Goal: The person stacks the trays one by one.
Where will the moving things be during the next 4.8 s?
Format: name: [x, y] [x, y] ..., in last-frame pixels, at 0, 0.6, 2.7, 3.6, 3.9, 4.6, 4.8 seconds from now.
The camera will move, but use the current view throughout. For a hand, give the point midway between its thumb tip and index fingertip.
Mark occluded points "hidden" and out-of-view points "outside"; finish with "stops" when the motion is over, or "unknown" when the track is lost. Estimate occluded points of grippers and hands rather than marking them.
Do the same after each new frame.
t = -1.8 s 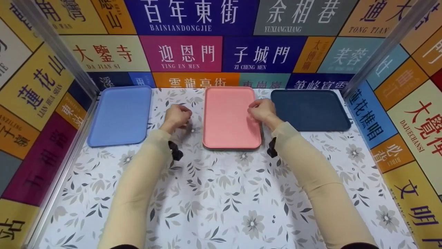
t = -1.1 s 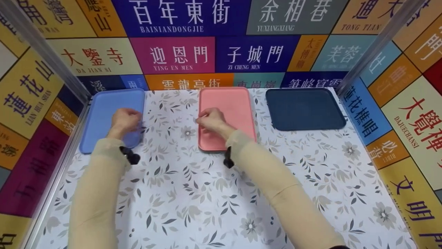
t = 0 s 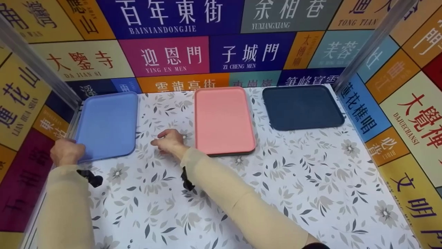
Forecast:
light blue tray: [108, 125] [107, 125] [112, 123] [137, 122] [148, 123] [186, 112] [197, 112]
left hand: [82, 142] [77, 151] [82, 142] [110, 123] [120, 123] [160, 111] [172, 111]
right hand: [159, 138] [150, 142] [150, 136] [177, 131] [187, 127] [219, 107] [229, 108]

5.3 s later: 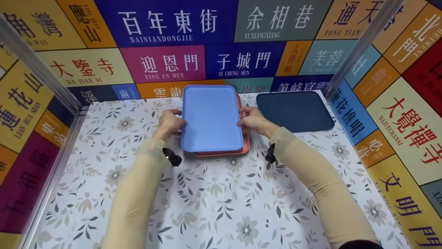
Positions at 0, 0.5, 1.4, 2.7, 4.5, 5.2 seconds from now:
light blue tray: [212, 118] [218, 122] [220, 124] [220, 128] stops
left hand: [187, 116] [194, 121] [194, 123] [265, 111] [272, 116] [256, 106]
right hand: [242, 115] [248, 118] [248, 118] [322, 104] [341, 113] [335, 109]

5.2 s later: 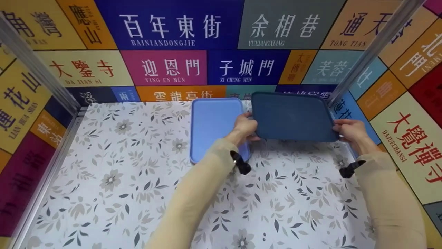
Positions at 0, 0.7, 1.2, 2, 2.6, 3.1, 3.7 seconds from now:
dark navy tray: [294, 118] [259, 119] [246, 111] [244, 107] [239, 114] [220, 128] [221, 127]
left hand: [258, 115] [221, 124] [212, 120] [215, 121] [199, 107] [198, 113] [199, 118]
right hand: [338, 121] [304, 119] [291, 114] [265, 119] [266, 121] [251, 124] [251, 118]

